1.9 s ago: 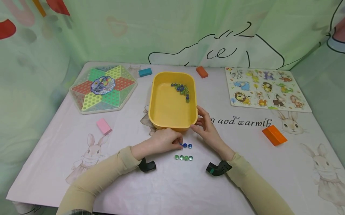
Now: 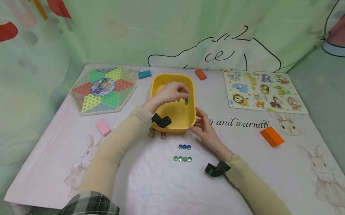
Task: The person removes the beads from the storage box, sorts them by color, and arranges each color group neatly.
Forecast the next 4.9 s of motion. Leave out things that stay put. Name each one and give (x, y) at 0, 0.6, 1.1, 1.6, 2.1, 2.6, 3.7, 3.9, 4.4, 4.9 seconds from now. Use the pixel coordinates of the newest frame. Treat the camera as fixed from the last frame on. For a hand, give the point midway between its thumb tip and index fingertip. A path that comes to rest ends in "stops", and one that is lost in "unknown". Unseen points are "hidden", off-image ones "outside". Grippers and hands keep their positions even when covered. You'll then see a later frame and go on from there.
green glass bead: hidden hidden hidden hidden (185, 106) (172, 130) (172, 157) stops
left hand: (197, 96) (194, 102) (195, 107) (195, 104) (193, 107) (180, 130) (179, 157) (179, 157) (179, 157) (183, 137)

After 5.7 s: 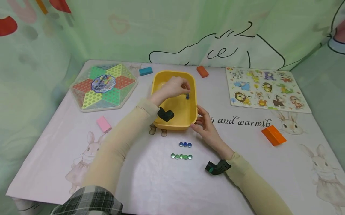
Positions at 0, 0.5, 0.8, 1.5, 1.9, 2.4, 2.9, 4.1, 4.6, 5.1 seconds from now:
blue glass bead: hidden hidden hidden hidden hidden hidden (181, 102) (177, 143) stops
left hand: (197, 91) (196, 97) (196, 98) (195, 100) (194, 101) (195, 103) (190, 103) (185, 144) stops

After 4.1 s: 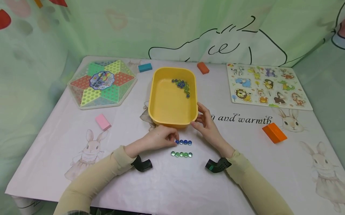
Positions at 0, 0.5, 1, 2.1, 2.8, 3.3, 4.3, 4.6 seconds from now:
blue glass bead: (188, 96) (188, 96) (188, 96) (188, 96) hidden hidden (185, 99) (181, 108)
left hand: (185, 142) (185, 142) (183, 142) (195, 95) (195, 98) (194, 101) (193, 100) (188, 108)

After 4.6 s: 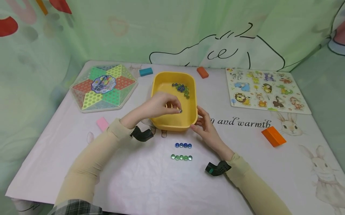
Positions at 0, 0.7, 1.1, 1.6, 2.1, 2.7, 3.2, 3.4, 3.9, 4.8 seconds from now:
blue glass bead: (181, 111) (169, 139) (172, 145) stops
left hand: (188, 111) (177, 141) (179, 146) (180, 144) (181, 144) (181, 143) (197, 113) (200, 97) (198, 94) (196, 101)

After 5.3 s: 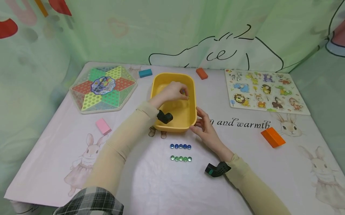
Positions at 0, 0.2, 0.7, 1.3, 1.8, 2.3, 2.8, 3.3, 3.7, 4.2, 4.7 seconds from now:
green glass bead: (188, 98) (185, 96) (171, 113) (162, 142) (166, 155) (168, 156) stops
left hand: (195, 98) (191, 96) (178, 113) (170, 142) (174, 155) (176, 157) (176, 157) (179, 143) (189, 110) (196, 93) (196, 102)

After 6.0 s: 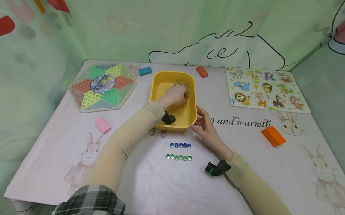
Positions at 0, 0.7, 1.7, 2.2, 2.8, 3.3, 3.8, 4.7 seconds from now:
green glass bead: hidden (178, 116) (167, 143) (164, 148) (164, 155) stops
left hand: (194, 101) (187, 117) (176, 144) (173, 149) (172, 156) (175, 147) (193, 106) (197, 97)

